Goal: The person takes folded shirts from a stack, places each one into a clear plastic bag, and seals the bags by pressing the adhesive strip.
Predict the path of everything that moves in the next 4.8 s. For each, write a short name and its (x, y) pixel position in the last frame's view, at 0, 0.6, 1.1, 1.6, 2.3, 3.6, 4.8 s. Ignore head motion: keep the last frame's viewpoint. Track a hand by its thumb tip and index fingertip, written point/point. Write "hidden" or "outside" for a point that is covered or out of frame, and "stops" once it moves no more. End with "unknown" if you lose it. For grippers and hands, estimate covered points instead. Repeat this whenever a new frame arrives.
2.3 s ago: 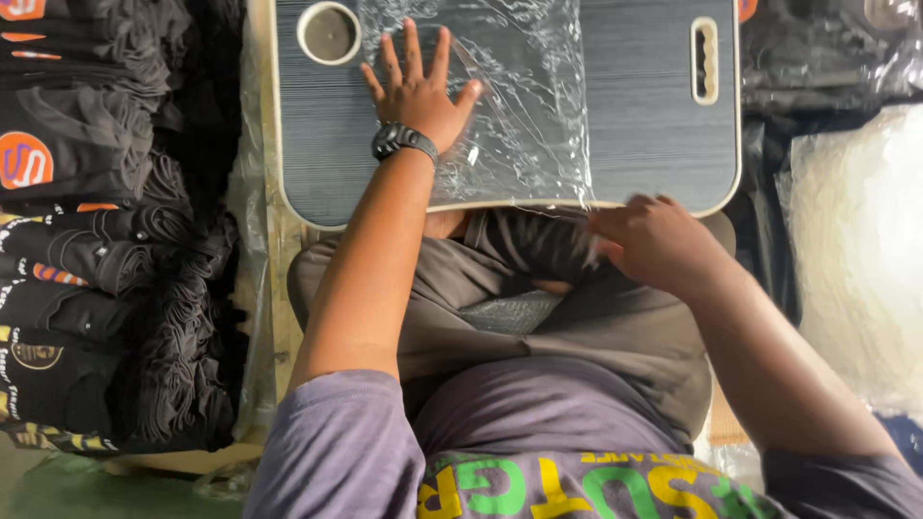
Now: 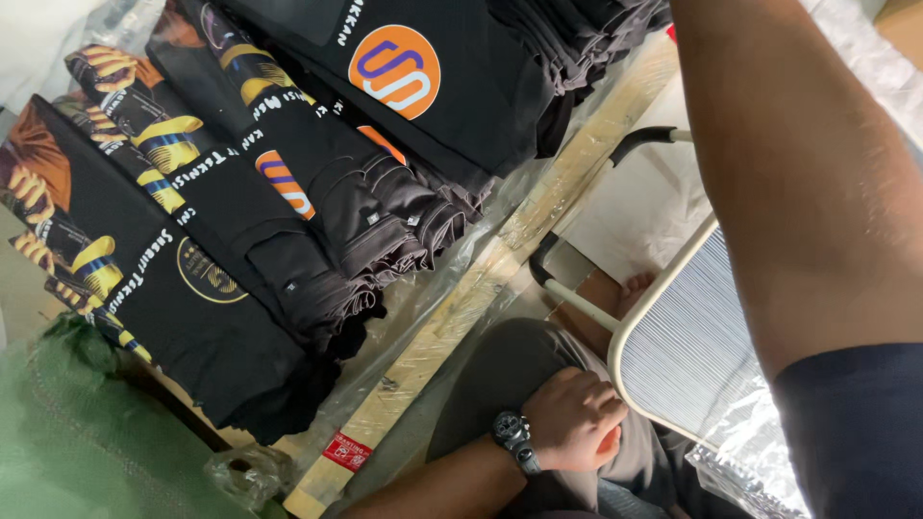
folded black printed shirt: hidden hidden (754, 61) outside outside outside outside
left hand: (616, 429)/(607, 419) (610, 428)/(605, 416) (630, 462)/(627, 459) outside outside outside outside

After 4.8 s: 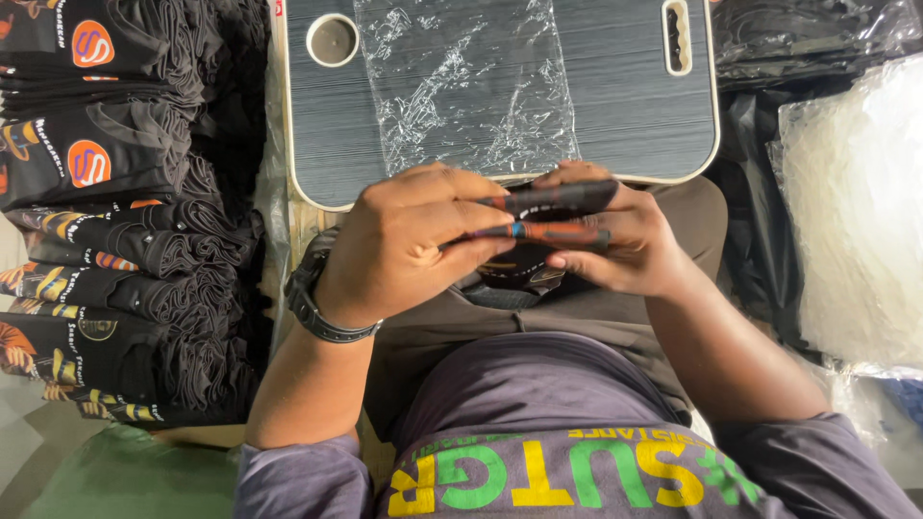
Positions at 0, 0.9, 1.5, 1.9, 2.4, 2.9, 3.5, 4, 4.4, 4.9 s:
clear plastic bag: (464, 75) (464, 75) (472, 89) (477, 71) (466, 75) (484, 65) (526, 43) (589, 83) (605, 83) (744, 164)
folded black printed shirt: (541, 223) (555, 217) (595, 204) (531, 227) (531, 223) (515, 142) (517, 153) (577, 204) (581, 219) (742, 156)
left hand: (510, 238)/(509, 222) (481, 139)/(498, 131) (472, 184)/(472, 157) (464, 151)/(470, 146) (477, 148)/(480, 140) (545, 191)/(502, 116) (537, 164)/(465, 63) (573, 260)/(499, 119) (555, 224)/(551, 123) (654, 443)/(732, 384)
right hand: (554, 261)/(536, 230) (583, 244)/(594, 250) (609, 230)/(610, 223) (547, 241)/(546, 239) (525, 217)/(534, 212) (530, 181)/(523, 159) (525, 157)/(510, 135) (578, 235)/(570, 221) (584, 222)/(578, 185) (833, 136)/(903, 35)

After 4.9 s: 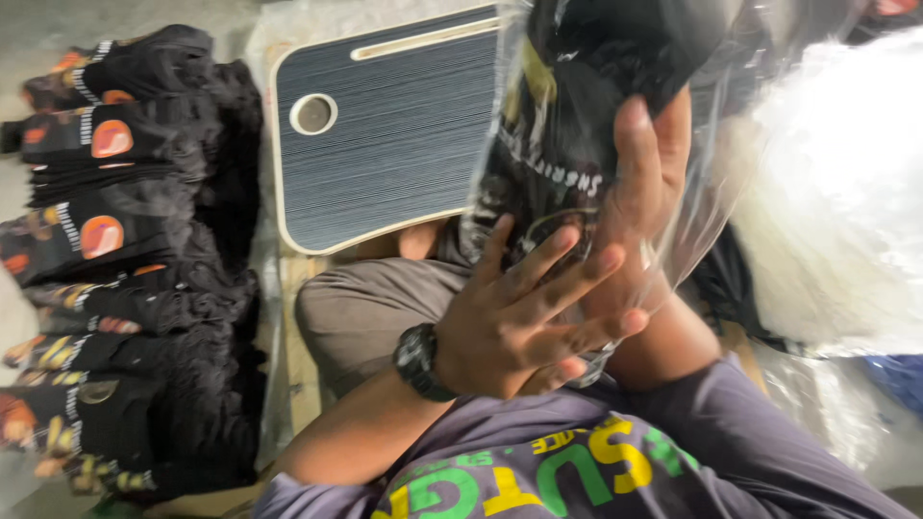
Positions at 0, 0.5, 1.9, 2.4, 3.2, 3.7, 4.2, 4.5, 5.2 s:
clear plastic bag: (613, 144) (558, 114) (478, 125) (472, 127) (484, 131) (483, 118) (463, 118) (464, 114) (460, 106)
folded black printed shirt: (591, 130) (533, 131) (461, 134) (443, 142) (479, 133) (478, 114) (465, 120) (465, 118) (460, 110)
left hand: (584, 376)/(637, 316) (513, 290)/(511, 236) (412, 124)/(412, 107) (398, 101)/(418, 115) (406, 108)/(421, 132) (409, 62)/(408, 92) (432, 180)/(432, 164) (473, 214)/(469, 178) (460, 217)/(442, 191)
right hand: (641, 105)/(665, 37) (486, 71)/(478, 80) (463, 154)/(463, 123) (425, 167)/(432, 150) (529, 135)/(493, 77) (481, 167)/(473, 127) (512, 213)/(498, 169) (521, 204)/(510, 175) (534, 179)/(522, 170)

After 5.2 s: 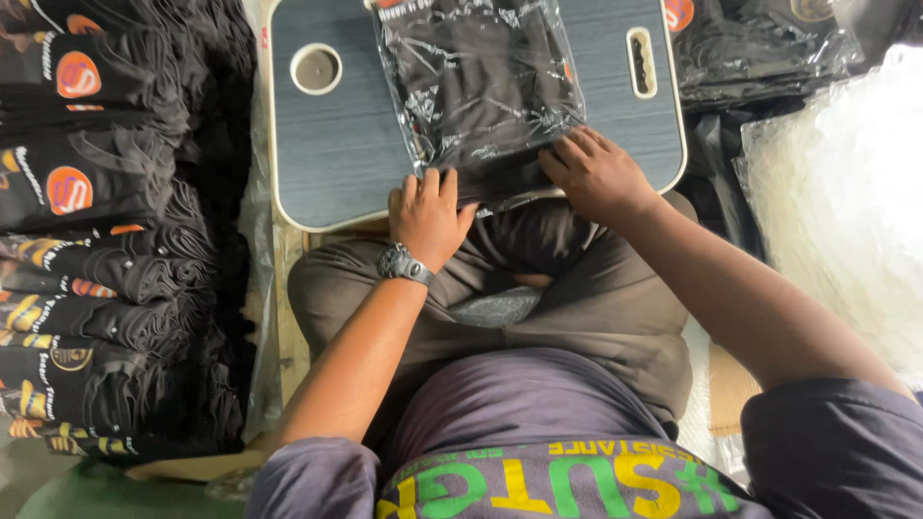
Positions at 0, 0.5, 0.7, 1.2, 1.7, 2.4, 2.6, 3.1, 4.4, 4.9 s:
clear plastic bag: (480, 79) (480, 81) (476, 86) (481, 97) (474, 92) (471, 79) (471, 73) (465, 84) (481, 100) (477, 100)
left hand: (469, 204)/(451, 175) (443, 185)/(442, 189) (430, 183)/(429, 188) (478, 246)/(475, 247) (478, 207)/(493, 214) (475, 215)/(487, 212) (475, 216)/(487, 212) (418, 220)/(419, 189) (408, 174)/(408, 178) (402, 181)/(412, 172)
right hand: (554, 170)/(542, 158) (562, 166)/(552, 155) (548, 179)/(554, 170) (486, 220)/(478, 182) (448, 185)/(446, 131) (440, 157)/(443, 107) (441, 150)/(443, 99) (543, 203)/(534, 153) (569, 140)/(578, 150) (560, 148)/(551, 110)

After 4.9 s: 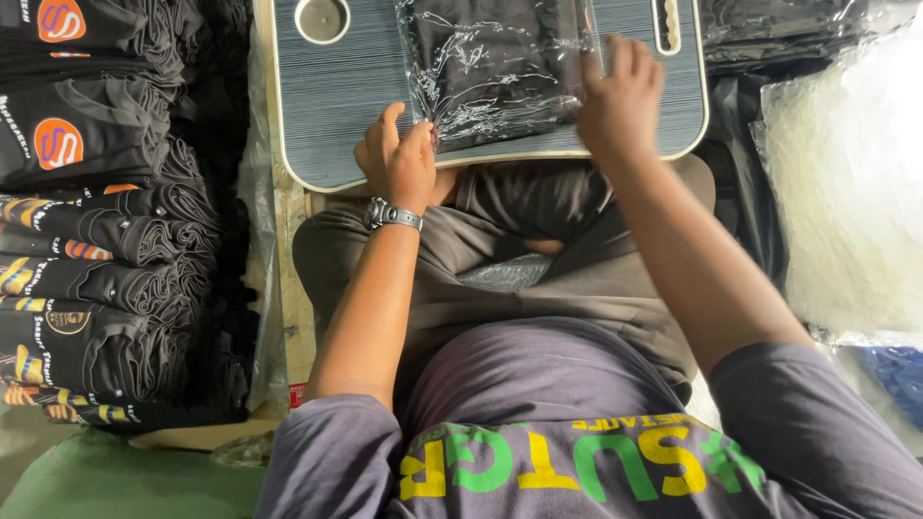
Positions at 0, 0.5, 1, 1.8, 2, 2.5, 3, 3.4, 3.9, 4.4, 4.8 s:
left hand: (419, 138)/(429, 129) (424, 131)/(426, 123) (419, 135)/(423, 123) (488, 119)/(466, 69) (508, 110)/(485, 61) stops
right hand: (585, 105)/(578, 63) (485, 165)/(486, 122) (543, 149)/(550, 108) (532, 132)/(557, 61) (512, 115)/(538, 50) (493, 56)/outside (471, 26)/outside (447, 33)/outside outside (457, 22)/outside (511, 97)/(524, 37)

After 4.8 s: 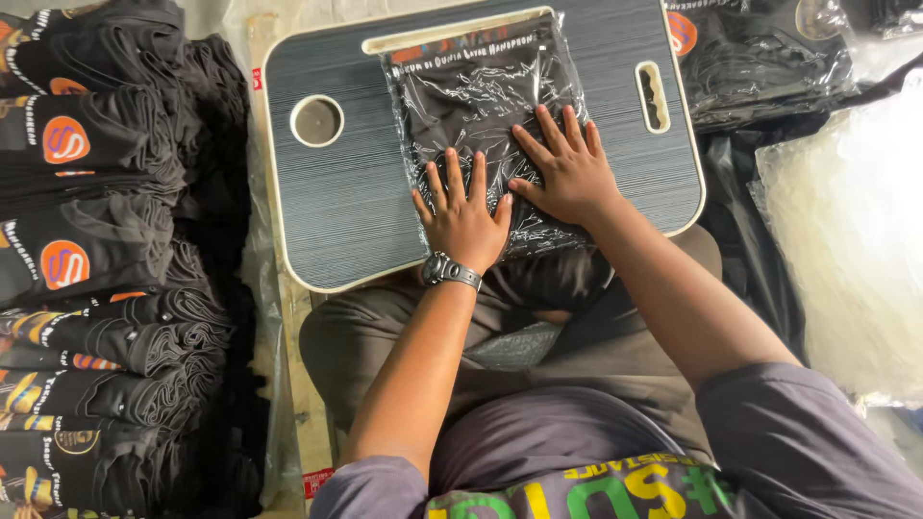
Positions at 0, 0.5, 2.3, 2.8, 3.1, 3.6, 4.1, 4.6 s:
clear plastic bag: (493, 137) (504, 143) hidden (725, 80) (753, 61) stops
folded black printed shirt: (493, 137) (504, 143) hidden (725, 80) (753, 61) stops
clear plastic bag: hidden hidden hidden hidden hidden outside (692, 187) (483, 137)
left hand: (507, 201)/(480, 156) (505, 193)/(478, 157) (410, 197)/(409, 183) (405, 202)/(403, 187) (412, 200)/(409, 185) (419, 205)/(418, 190) (422, 208)/(416, 186) (376, 197)/(351, 164)
right hand: (509, 190)/(517, 132) (516, 282)/(518, 221) unknown

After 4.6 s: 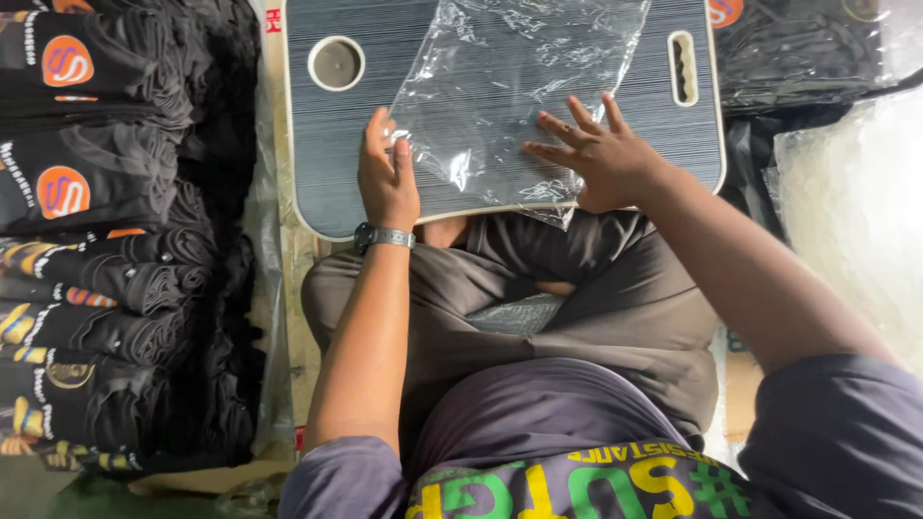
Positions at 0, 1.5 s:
clear plastic bag: (512, 94) (489, 98)
left hand: (402, 143)/(376, 109) (483, 150)/(463, 100)
right hand: (582, 189)/(528, 144) (551, 189)/(547, 170)

